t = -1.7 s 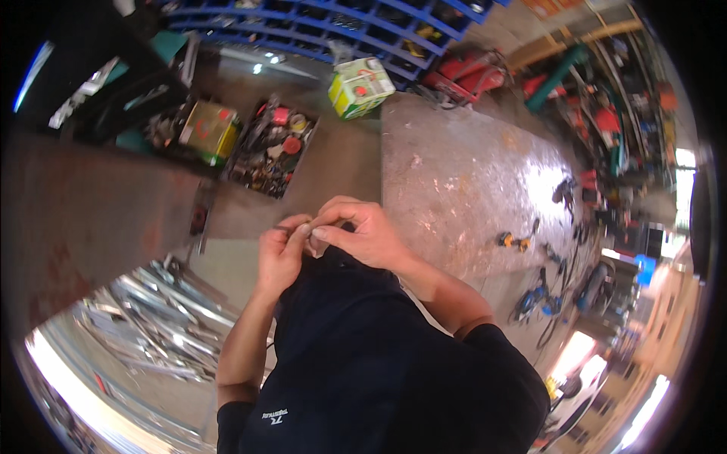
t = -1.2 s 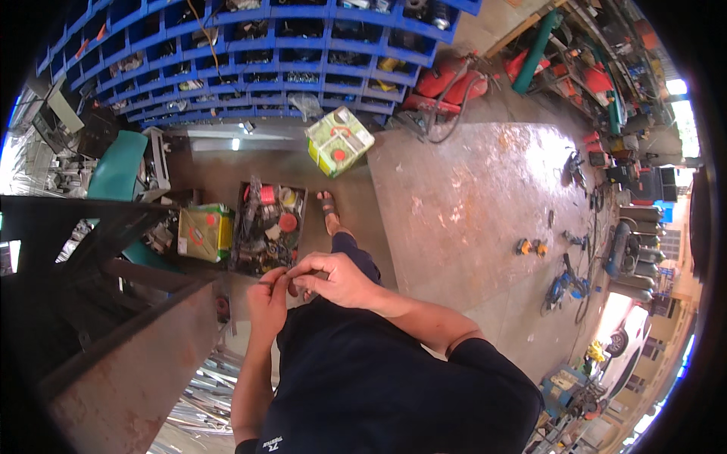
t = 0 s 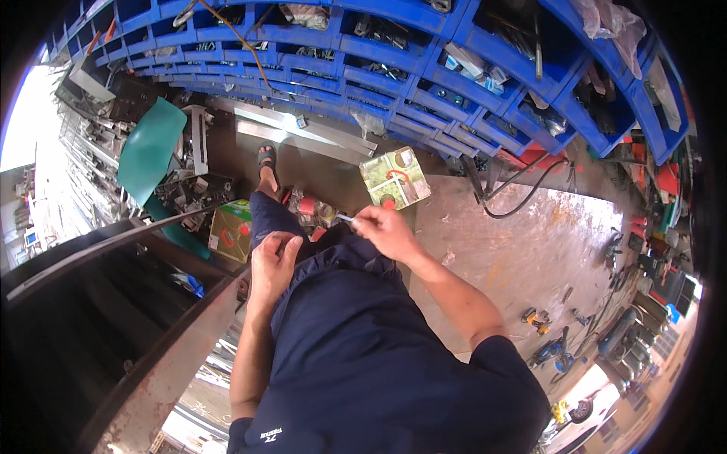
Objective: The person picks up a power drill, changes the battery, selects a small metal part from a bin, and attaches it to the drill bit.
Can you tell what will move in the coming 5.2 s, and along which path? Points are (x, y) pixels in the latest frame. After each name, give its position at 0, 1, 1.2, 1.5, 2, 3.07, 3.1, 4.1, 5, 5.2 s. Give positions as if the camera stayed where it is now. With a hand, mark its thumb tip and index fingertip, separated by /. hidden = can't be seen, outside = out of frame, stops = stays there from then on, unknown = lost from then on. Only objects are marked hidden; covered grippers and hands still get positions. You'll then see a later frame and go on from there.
left hand: (296, 238)/(293, 239) (269, 192)/(270, 187) (275, 194)/(277, 190) (277, 195)/(278, 190) (276, 190)/(275, 188) stops
right hand: (357, 223)/(356, 223) (420, 63)/(423, 61) (403, 62)/(416, 54) (356, 37)/(365, 32) (386, 29)/(388, 30) (391, 41)/(400, 38) (391, 43)/(399, 40) (405, 30)/(400, 36) (414, 19)/(421, 18) (408, 23)/(415, 22)

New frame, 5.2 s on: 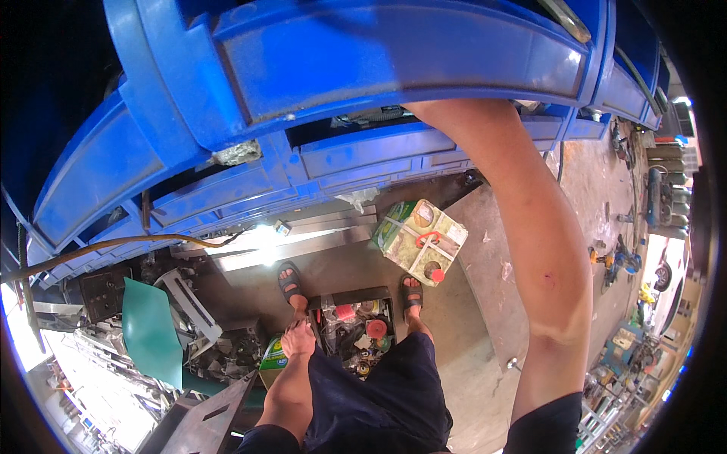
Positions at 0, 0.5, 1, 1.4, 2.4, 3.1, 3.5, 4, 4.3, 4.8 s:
square metal plate with a hole: hidden (370, 104) (379, 107) (416, 168) (379, 409) (379, 360) (387, 108) hidden hidden hidden
left hand: (308, 326)/(305, 325) (310, 321)/(305, 322) (310, 324)/(307, 324) (305, 321)/(304, 323) outside/(409, 440) (336, 404)/(370, 396) (289, 355)/(283, 359) (282, 362)/(281, 366) (286, 363)/(283, 368) (277, 374)/(276, 380)
right hand: (393, 57)/(397, 49) (349, 32)/(353, 22) (401, 97)/(408, 94) (443, 185)/(441, 164) outside (397, 416)/(387, 389) (374, 111)/(386, 92) (430, 319)/(432, 309) (569, 51)/(565, 53) (559, 37)/(557, 31)

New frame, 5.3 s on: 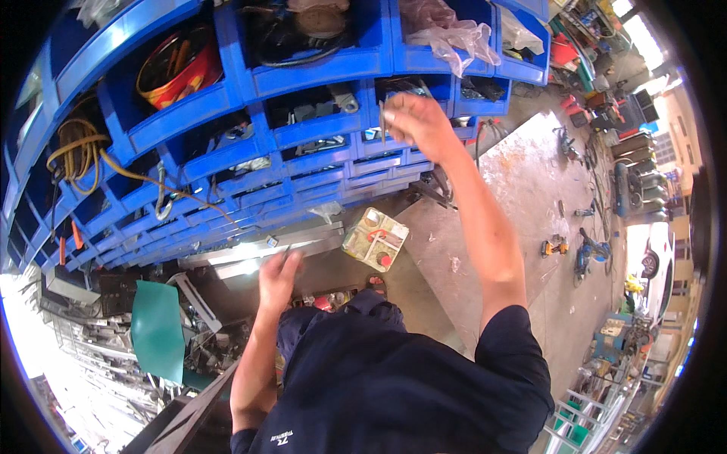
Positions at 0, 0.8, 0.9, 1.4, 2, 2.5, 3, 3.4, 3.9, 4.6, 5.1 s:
short steel bit: (285, 257) (339, 235) (331, 238) (303, 275) (171, 227) (93, 188) (91, 189) (96, 179) (96, 190) (119, 194) (124, 190)
thin dark drill bit: (383, 120) (373, 224) (365, 240) hidden hidden hidden hidden hidden hidden hidden hidden
left hand: (296, 257)/(301, 260) (361, 247)/(366, 239) (357, 249)/(362, 241) (314, 274)/(311, 277) (206, 281)/(213, 290) (101, 187)/(100, 184) (98, 189)/(98, 187) (104, 179)/(103, 178) (104, 188)/(106, 193) (122, 193)/(119, 199) (124, 191)/(120, 196)
right hand: (386, 116)/(385, 118) (371, 229)/(372, 224) (368, 227)/(369, 222) (404, 101)/(402, 102) (299, 144)/(290, 127) (210, 141)/(223, 140) (223, 245)/(214, 225) (243, 76)/(241, 67) (221, 136)/(225, 129) (153, 215)/(140, 202) (139, 204)/(143, 193)

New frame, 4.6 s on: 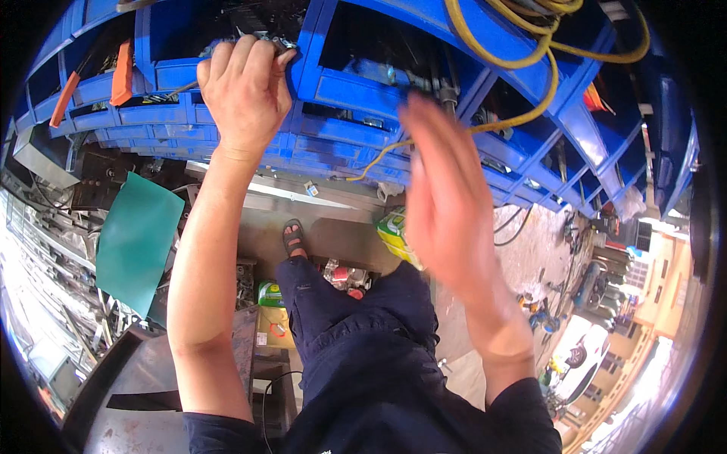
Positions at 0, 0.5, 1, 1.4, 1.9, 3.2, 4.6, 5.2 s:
short steel bit: (282, 50) (296, 52) (274, 56) (279, 57) (137, 84) (118, 73) (117, 94) (77, 154)
left hand: (289, 52)/(275, 58) (293, 52)/(281, 56) (274, 56)/(274, 53) (281, 55)/(277, 53) (151, 63)/(153, 61) (123, 68)/(119, 69) (121, 86)/(122, 74) (80, 148)/(82, 133)
right hand: (425, 163)/(413, 123) (329, 97)/(335, 83) (433, 157)/(454, 115) (400, 169)/(421, 120) (456, 147)/(472, 117) (334, 137)/(364, 67) unknown

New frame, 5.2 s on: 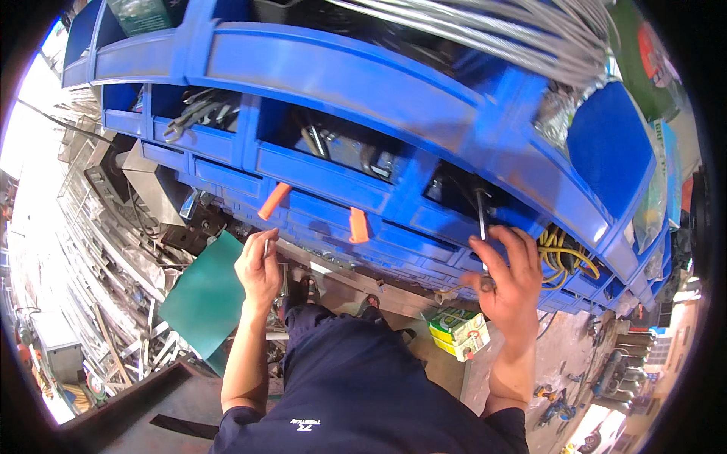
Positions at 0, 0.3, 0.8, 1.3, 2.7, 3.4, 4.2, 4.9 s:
short steel bit: (267, 247) (222, 212) (229, 182) (227, 181) (223, 183) (226, 185) (183, 161) hidden
long silver wrench: (483, 227) (487, 244) stops
left hand: (270, 243)/(274, 232) (228, 202)/(231, 193) (235, 177)/(234, 170) (233, 176)/(235, 165) (230, 176)/(231, 170) (231, 178)/(232, 166) (194, 150)/(187, 137) (289, 307)/(287, 311)
right hand: (469, 273)/(479, 240) (411, 298)/(443, 237) (393, 140)/(372, 113) (395, 91)/(391, 77) (433, 299)/(445, 271) (363, 143)/(361, 146) (302, 187)/(305, 149) (313, 156)/(327, 126)

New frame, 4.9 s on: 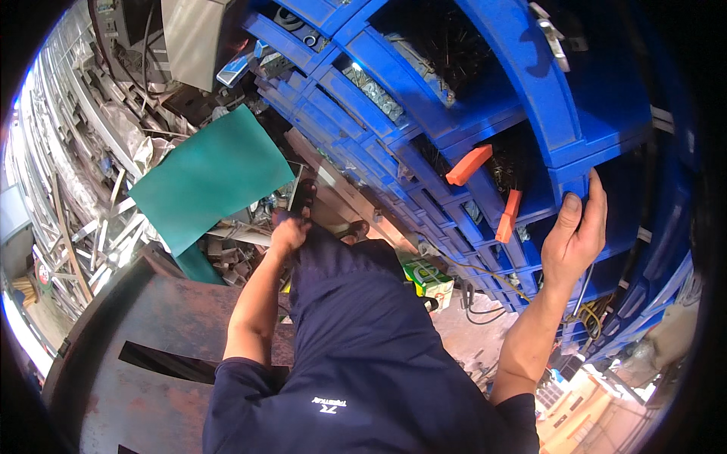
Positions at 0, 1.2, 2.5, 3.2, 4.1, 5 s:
left hand: (308, 225)/(301, 227) (321, 273)/(312, 270) (327, 270)/(313, 265) unknown
right hand: (573, 191)/(588, 168) (391, 297)/(399, 288) (369, 288)/(385, 270) (367, 282)/(383, 263) (367, 280)/(383, 262) (362, 270)/(377, 251)

